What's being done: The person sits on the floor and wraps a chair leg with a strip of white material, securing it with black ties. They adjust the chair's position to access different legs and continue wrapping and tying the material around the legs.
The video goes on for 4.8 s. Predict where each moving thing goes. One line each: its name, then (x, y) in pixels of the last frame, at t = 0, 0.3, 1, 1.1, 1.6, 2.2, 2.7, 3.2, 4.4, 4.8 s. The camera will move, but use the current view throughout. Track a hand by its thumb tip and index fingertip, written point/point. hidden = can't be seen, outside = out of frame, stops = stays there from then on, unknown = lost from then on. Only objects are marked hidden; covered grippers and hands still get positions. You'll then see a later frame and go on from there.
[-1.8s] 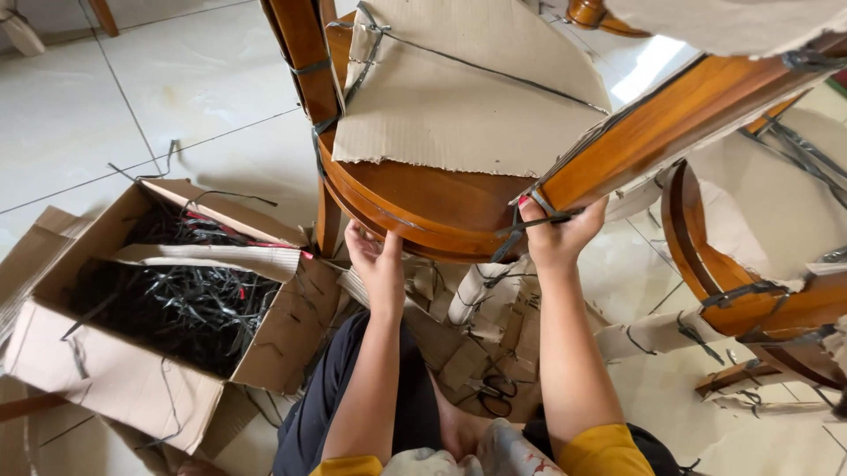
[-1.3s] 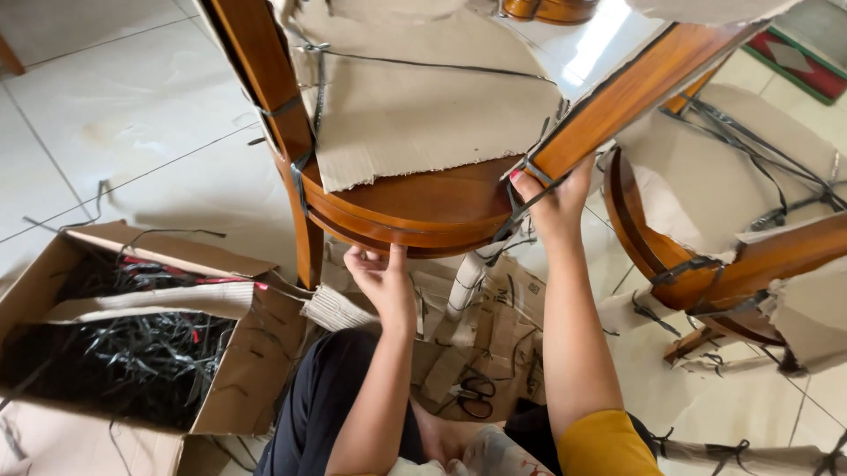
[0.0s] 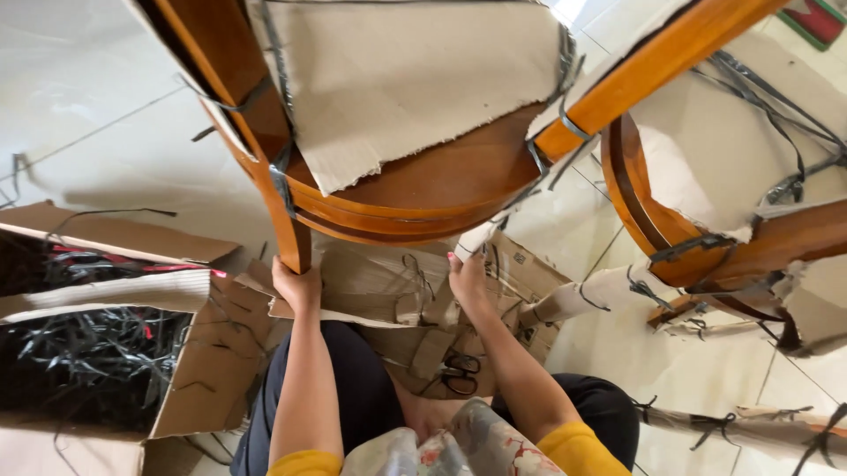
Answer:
wooden chair with cardboard padding: (410, 132) (383, 132) (365, 130) (361, 131) (376, 134) (402, 130) (400, 139) (391, 139) (371, 133) (364, 141)
left hand: (308, 270)/(297, 265) (310, 276)/(294, 267) (327, 279)/(309, 263) (328, 281)/(309, 263) (330, 276)/(310, 261) (384, 278)/(358, 262) (396, 271)/(371, 256) (382, 262)/(358, 250) (361, 279)/(338, 266) (365, 284)/(340, 270)
right hand: (448, 250)/(466, 249) (445, 234)/(457, 228) (438, 217)/(468, 206) (417, 237)/(443, 220) (322, 287)/(327, 267) (370, 284)/(377, 284) (387, 276)/(384, 268) (377, 249)/(375, 258) (359, 274)/(361, 260) (366, 275)/(364, 269)

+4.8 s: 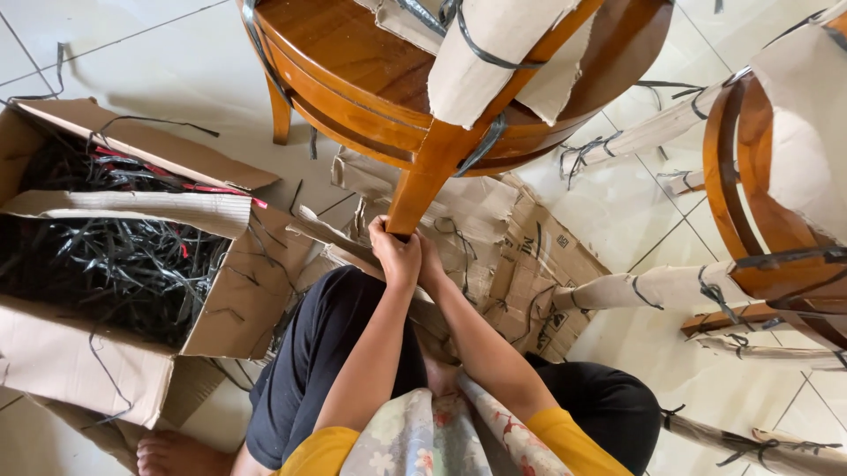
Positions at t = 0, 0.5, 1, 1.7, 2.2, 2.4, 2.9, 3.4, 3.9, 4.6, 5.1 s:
wooden chair with cardboard padding: (457, 73) (420, 160) stops
wide pale cardboard wrap: (351, 247) (356, 246) (393, 266) (401, 283) (396, 300) (411, 299) (479, 380) (504, 356) (437, 285) (370, 227) (388, 231)
narrow brown corrugated cardboard strip: hidden hidden (377, 279) (377, 279) (377, 279) hidden hidden hidden hidden (383, 282) (413, 313)
left hand: (411, 237)/(388, 218) (425, 279)/(378, 239) (440, 345)/(439, 313) outside/(479, 428) outside outside outside (456, 428)/(451, 377) (416, 305)/(434, 245) (369, 226)/(370, 225) (377, 232)/(381, 228)
right hand: (411, 228)/(408, 222) (443, 275)/(445, 259) (490, 333)/(486, 325) (465, 339)/(473, 332) (504, 344)/(494, 334) (528, 370)/(516, 355) (609, 378)/(600, 368) unknown

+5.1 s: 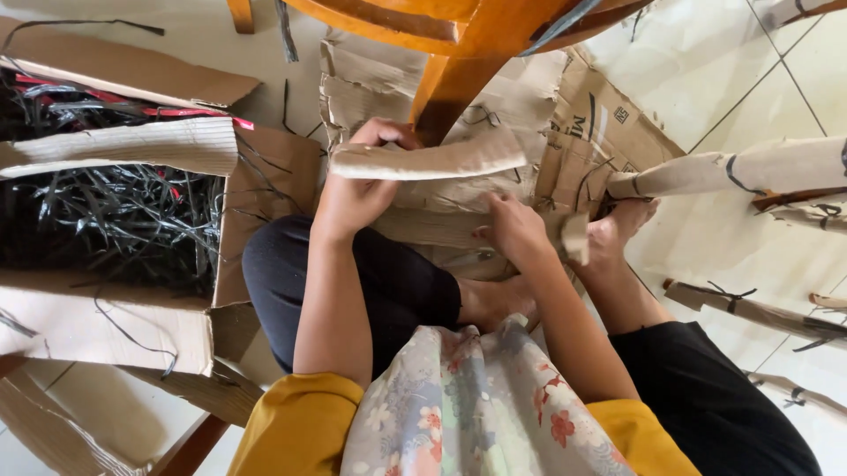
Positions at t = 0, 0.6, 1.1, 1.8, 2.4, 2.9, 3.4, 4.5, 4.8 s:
wide pale cardboard wrap: (426, 159) (422, 104) (435, 109) (436, 107) (436, 107) (436, 107) (436, 107) (455, 91) (451, 89)
narrow brown corrugated cardboard strip: (450, 227) (456, 225) (458, 218) (447, 260) (455, 266) (469, 268) stops
black plastic tie: hidden (587, 183) (587, 183) (587, 183) (587, 183) (574, 203) (546, 159) (508, 142) (546, 148)
left hand: (405, 155)/(411, 150) (414, 129)/(377, 95) (412, 176)/(387, 137) (464, 219)/(450, 200) (468, 231)/(461, 209) (487, 259)/(490, 239) (434, 204)/(437, 185) (445, 120)/(400, 104) (450, 115)/(401, 107)
right hand: (476, 230)/(485, 206) (434, 159)/(451, 142) (488, 201)/(485, 205) (467, 272)/(467, 255) (479, 282)/(485, 258) (514, 253)/(537, 239) (566, 202)/(573, 190) (508, 148)/(509, 134) (543, 138)/(537, 143)

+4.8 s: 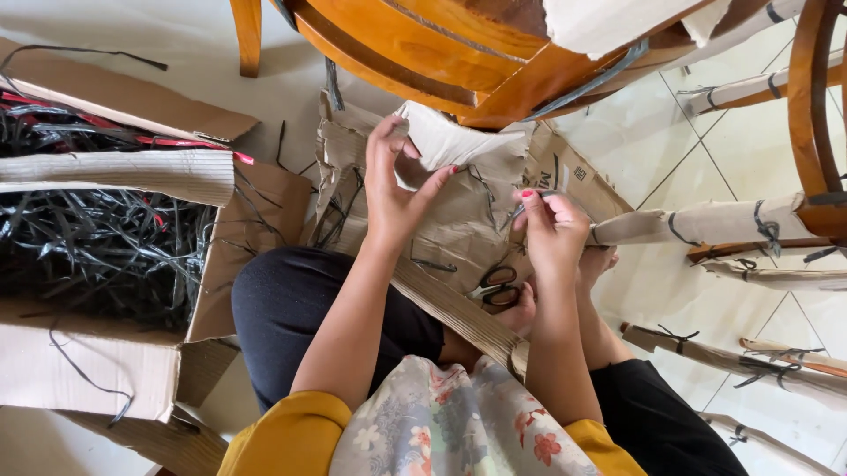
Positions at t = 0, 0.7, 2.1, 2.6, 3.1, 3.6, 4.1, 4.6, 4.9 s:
wide pale cardboard wrap: (453, 143) (447, 140) (463, 132) (459, 133) (456, 132) (436, 131) (447, 125) (455, 125) (455, 125)
black plastic tie: (527, 198) (492, 155) (397, 157) (403, 136) (422, 131) (399, 110) (447, 158) (453, 146) (451, 159)
left hand: (451, 165)/(409, 155) (442, 165)/(417, 163) (446, 126)/(437, 119) (424, 97)/(430, 99) (431, 107)/(430, 107) (376, 110)/(376, 135) (434, 164)/(442, 160) (450, 170)/(466, 172) (445, 188)/(461, 187)
right hand: (526, 190)/(520, 194) (502, 139)/(502, 130) (453, 147)/(495, 106) (451, 158)/(491, 102) (438, 150)/(483, 99) (448, 150)/(492, 134) (457, 143)/(510, 154) (472, 150)/(490, 133) (459, 169)/(474, 163)

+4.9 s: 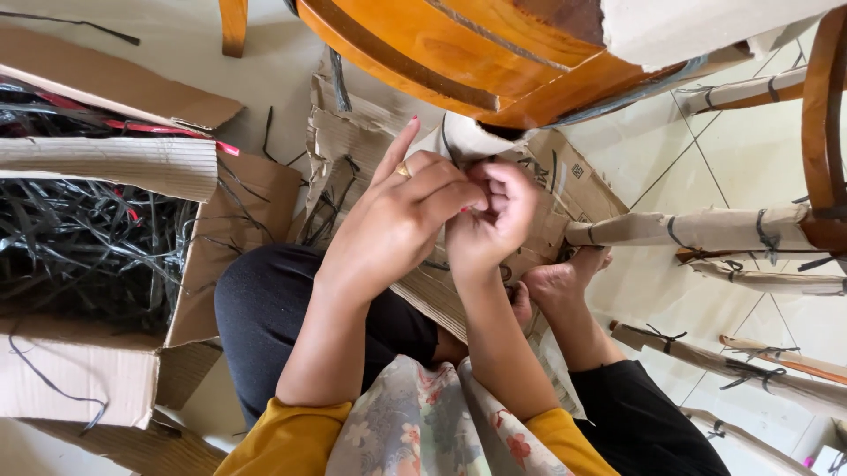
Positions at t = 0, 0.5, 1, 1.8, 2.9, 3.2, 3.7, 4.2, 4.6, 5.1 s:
black plastic tie: (463, 164) (484, 187) (501, 179) (463, 172) (459, 143) (458, 155) (451, 169) (450, 148) (461, 144) (466, 147)
left hand: (459, 197)/(477, 198) (446, 175)/(473, 170) (480, 175)/(485, 178) (470, 185)/(470, 187) (459, 134)/(444, 140) (438, 160)/(446, 182) (426, 168)/(425, 166) (410, 109)/(415, 111) (398, 109)/(397, 113) (455, 145)/(459, 140)
right hand: (472, 176)/(490, 171) (470, 195)/(462, 183) (457, 226)/(460, 221) (470, 188)/(484, 167) (481, 173)/(461, 173) (489, 170)/(474, 185) (484, 171)/(470, 174) (467, 198)/(466, 210) (517, 156)/(504, 172) (497, 161)/(496, 176)

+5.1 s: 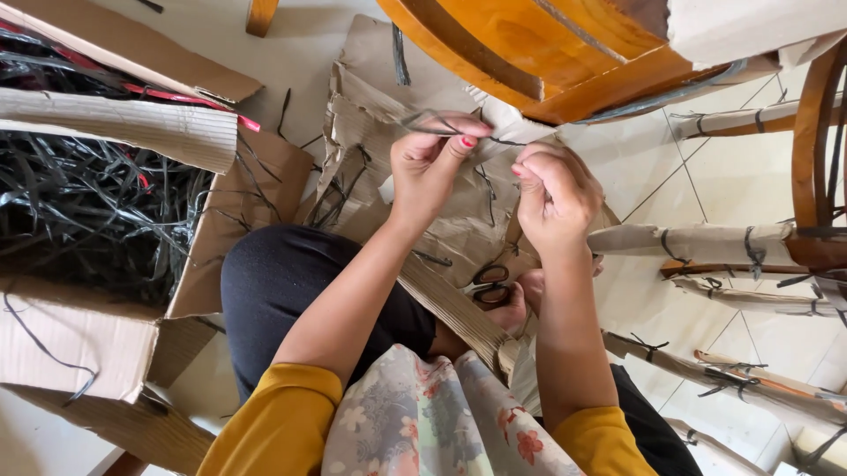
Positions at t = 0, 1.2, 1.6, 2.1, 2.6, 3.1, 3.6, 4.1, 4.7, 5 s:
left hand: (483, 136)/(486, 132) (490, 125)/(489, 116) (486, 155)/(465, 90) (477, 151)/(461, 133) (477, 141)/(447, 138) (475, 154)/(443, 77) (470, 145)/(419, 82) (467, 132)/(443, 91) (467, 125)/(439, 125) (438, 187)/(436, 160)
right hand: (521, 155)/(518, 170) (499, 148)/(487, 147) (506, 149)/(499, 143) (503, 146)/(498, 141) (503, 151)/(496, 148) (495, 157)/(494, 153) (499, 161)/(500, 156) (526, 166)/(521, 166) (534, 147)/(534, 153) (487, 227)/(490, 207)

